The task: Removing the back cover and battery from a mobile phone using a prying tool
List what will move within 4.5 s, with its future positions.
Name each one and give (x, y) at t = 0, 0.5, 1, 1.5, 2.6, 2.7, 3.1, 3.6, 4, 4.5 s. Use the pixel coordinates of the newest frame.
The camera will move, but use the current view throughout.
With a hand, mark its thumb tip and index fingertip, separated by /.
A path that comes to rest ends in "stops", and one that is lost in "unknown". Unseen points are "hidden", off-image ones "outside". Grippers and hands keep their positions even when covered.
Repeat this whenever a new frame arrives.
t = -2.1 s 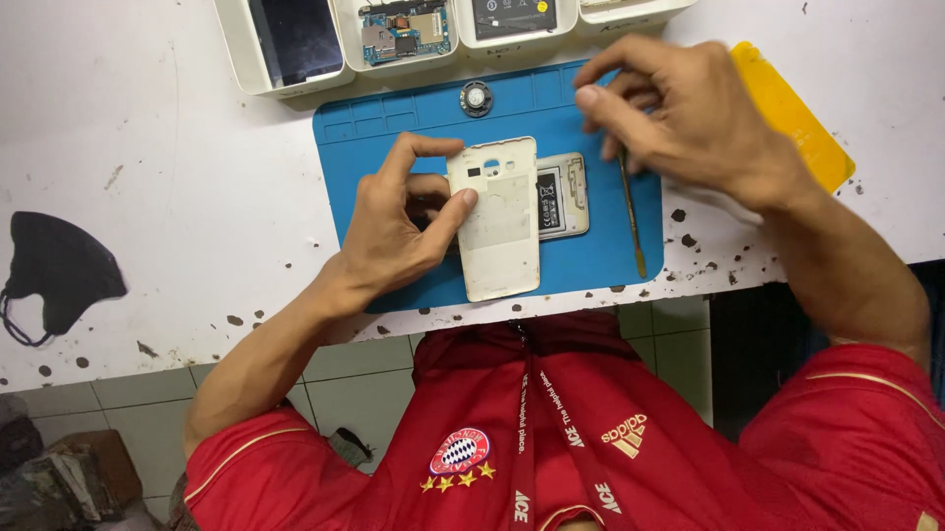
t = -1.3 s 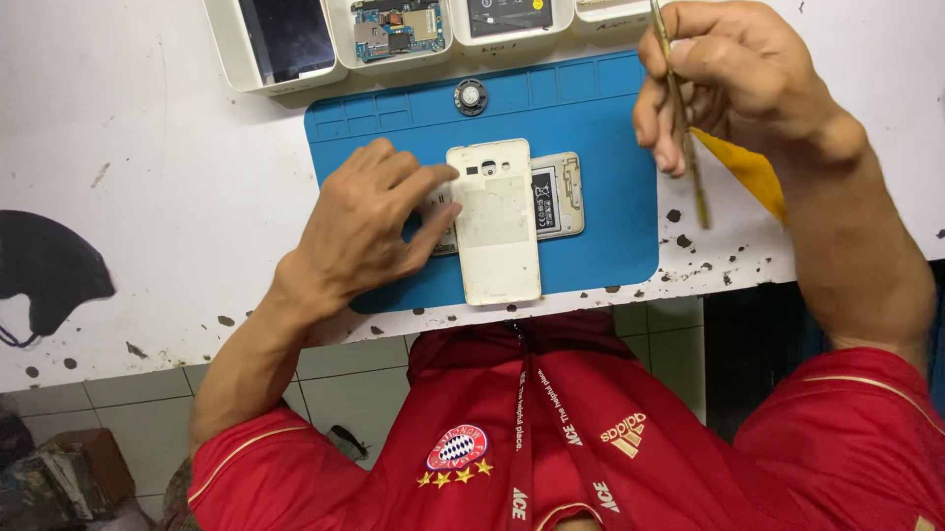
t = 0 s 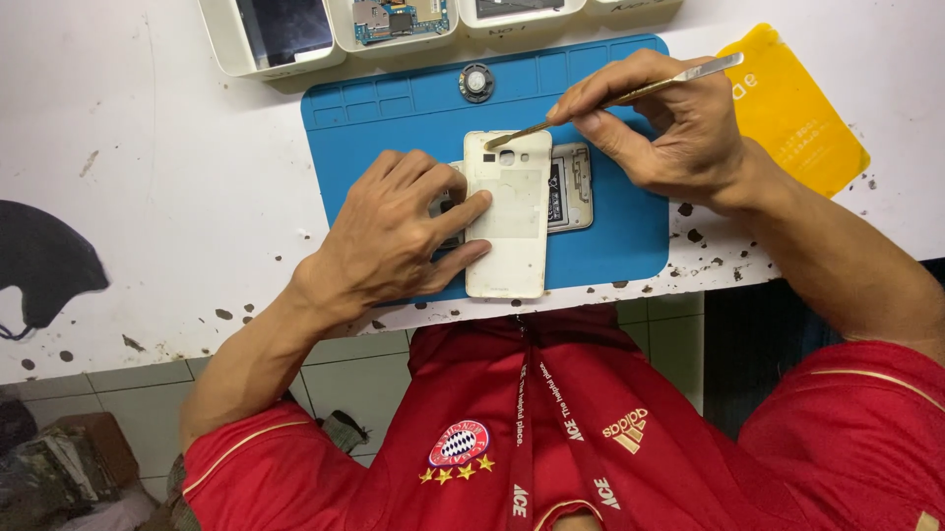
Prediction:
metal prying tool: (608, 103) (607, 113) (626, 78) (566, 151) (564, 146) (564, 145) (561, 151) (560, 150) (561, 161) (561, 169)
left hand: (491, 241)/(480, 199) (491, 243)/(480, 200) (478, 247)/(459, 163) (472, 269)/(464, 125) (479, 266)/(467, 130) (481, 267)/(467, 130) (484, 269)/(468, 131) (485, 267)/(476, 149) stops
right hand: (577, 120)/(571, 104) (575, 129)/(570, 115) (622, 82)/(582, 41) (568, 158)/(536, 139) (545, 159)/(526, 141) (546, 158)/(524, 142) (538, 166)/(523, 145) (543, 162)/(524, 144) (545, 177)/(526, 157) (548, 186)/(523, 170)

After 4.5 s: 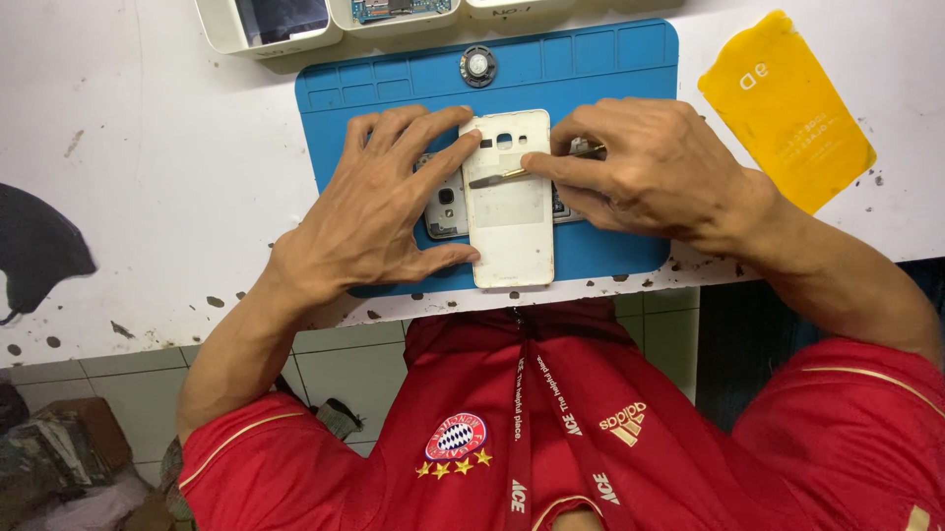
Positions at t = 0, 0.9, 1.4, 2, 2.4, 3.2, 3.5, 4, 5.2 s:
metal prying tool: (565, 158) (562, 162) (560, 178) (564, 182) (556, 203) (565, 229) (597, 217) (628, 188) (631, 107)
left hand: (487, 259)/(477, 137) (486, 258)/(476, 137) (486, 259)/(476, 137) (484, 260)/(477, 137) (471, 221)/(476, 140) (473, 220)/(471, 142) (473, 222)/(473, 142) (480, 226)/(476, 140) (481, 229)/(480, 141)
right hand: (551, 175)/(526, 158) (549, 172)/(524, 160) (550, 195)/(520, 182) (547, 193)/(527, 189) (549, 217)/(519, 208) (560, 250)/(527, 239) (576, 256)/(554, 239) (592, 218)/(600, 209) (596, 109)/(622, 96)

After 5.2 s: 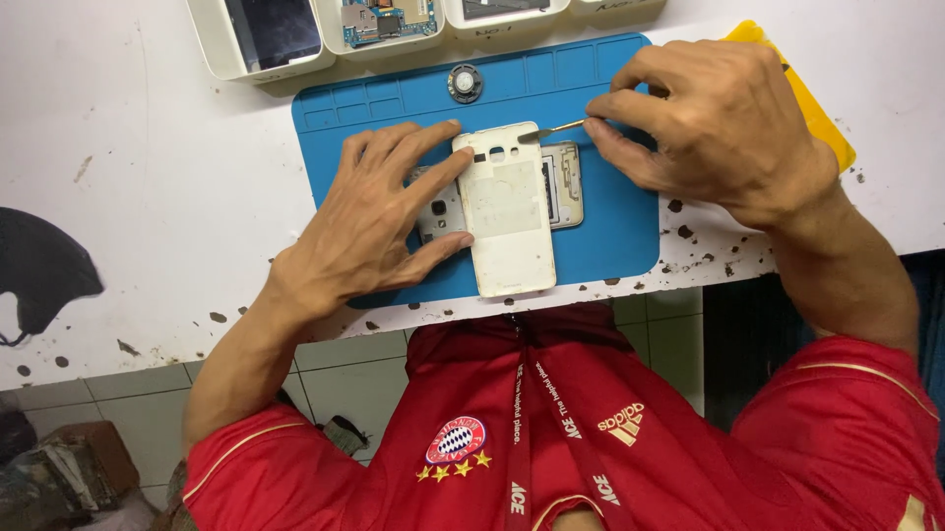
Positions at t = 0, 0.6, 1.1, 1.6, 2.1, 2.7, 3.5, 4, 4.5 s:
metal prying tool: (613, 115) (612, 119) (582, 131) (571, 134) (578, 127) (561, 139) (565, 153) (562, 196) (562, 197)
left hand: (474, 237)/(469, 153) (466, 236)/(467, 176) (471, 234)/(469, 179) (462, 235)/(469, 175) (474, 235)/(468, 180) (479, 235)/(468, 184) (481, 240)/(465, 172) stops
right hand: (580, 118)/(604, 105) (582, 123)/(609, 110) (552, 134)/(573, 124) (547, 136)/(553, 116) (552, 136)/(557, 119) (536, 150)/(539, 134) (541, 163)/(547, 147) (552, 211)/(541, 201) (547, 211)/(540, 199)

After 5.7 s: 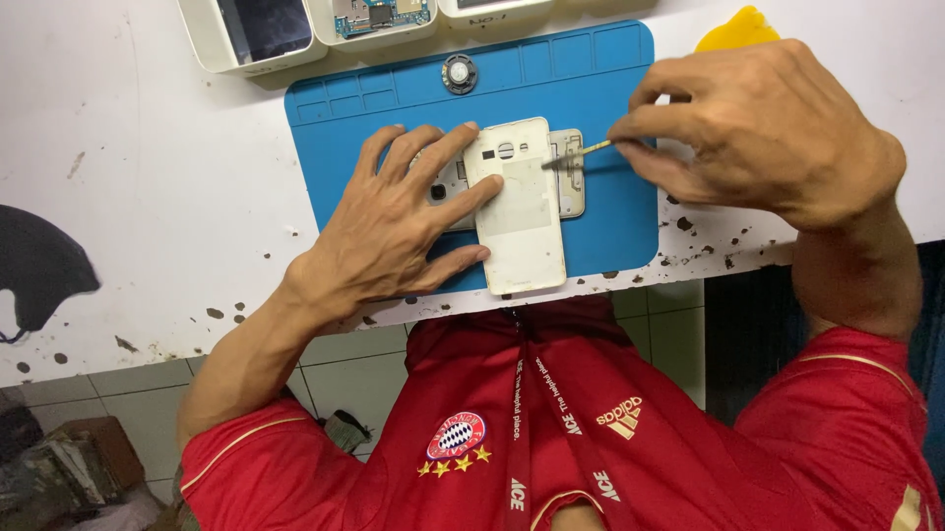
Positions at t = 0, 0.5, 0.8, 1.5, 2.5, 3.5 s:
white phone back cover: (515, 207) (507, 202) (501, 209) (485, 238) (475, 209) (530, 149)
metal prying tool: (633, 136) (675, 117) (696, 135) (690, 144) (699, 152) (699, 152)
left hand: (492, 249)/(491, 181) (482, 247)/(483, 180) (469, 224)/(468, 179) (425, 183)/(444, 167) (364, 154)/(431, 146) (408, 208)/(411, 178)
right hand: (622, 152)/(636, 117) (678, 120)/(673, 105) (686, 137)/(690, 121) (670, 151)/(681, 121) (469, 294)/(536, 199) (526, 246)/(603, 136)

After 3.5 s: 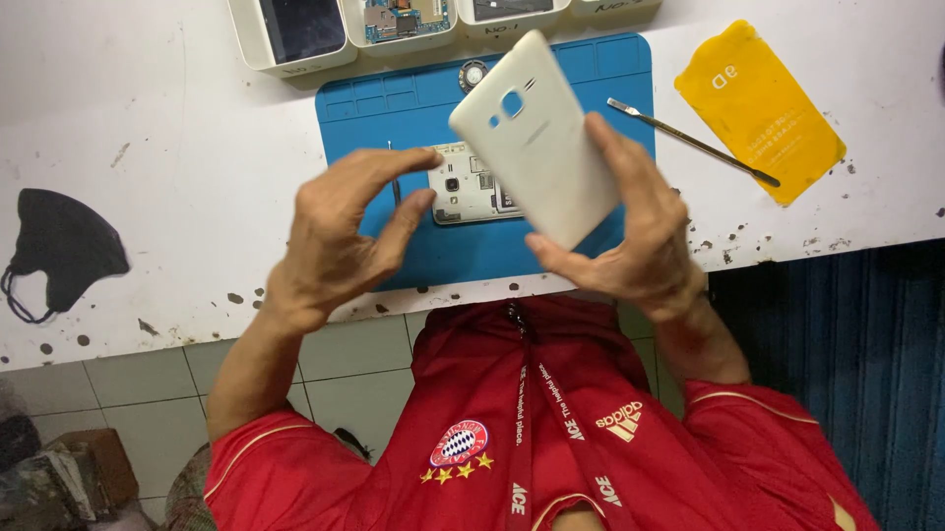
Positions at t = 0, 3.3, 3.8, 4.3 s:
left hand: (425, 189)/(430, 161) (378, 134)/(374, 137) (381, 133)/(376, 136) (416, 166)/(396, 142)

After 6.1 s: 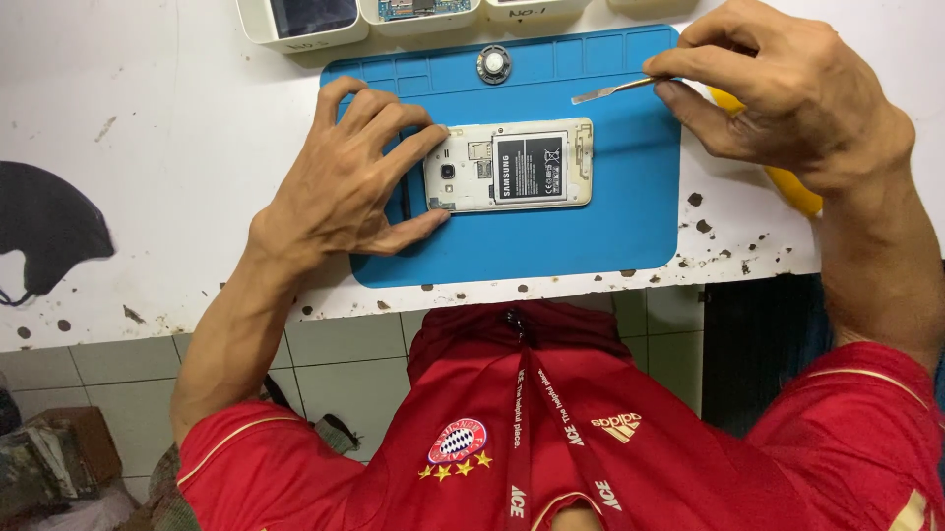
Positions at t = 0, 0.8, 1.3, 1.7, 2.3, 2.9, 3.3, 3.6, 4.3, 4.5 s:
metal prying tool: (675, 75) (690, 119) (693, 82) (689, 78) (693, 94) (685, 145) (698, 124) (706, 88) (700, 111) (689, 82)
right hand: (660, 79)/(659, 62) (645, 145)/(677, 104) (635, 117)/(631, 107) (613, 122)/(627, 99) (607, 140)/(619, 115) (611, 181)/(607, 150) (611, 159)/(606, 142) (628, 128)/(613, 119) (619, 139)/(594, 132) (620, 116)/(596, 116)

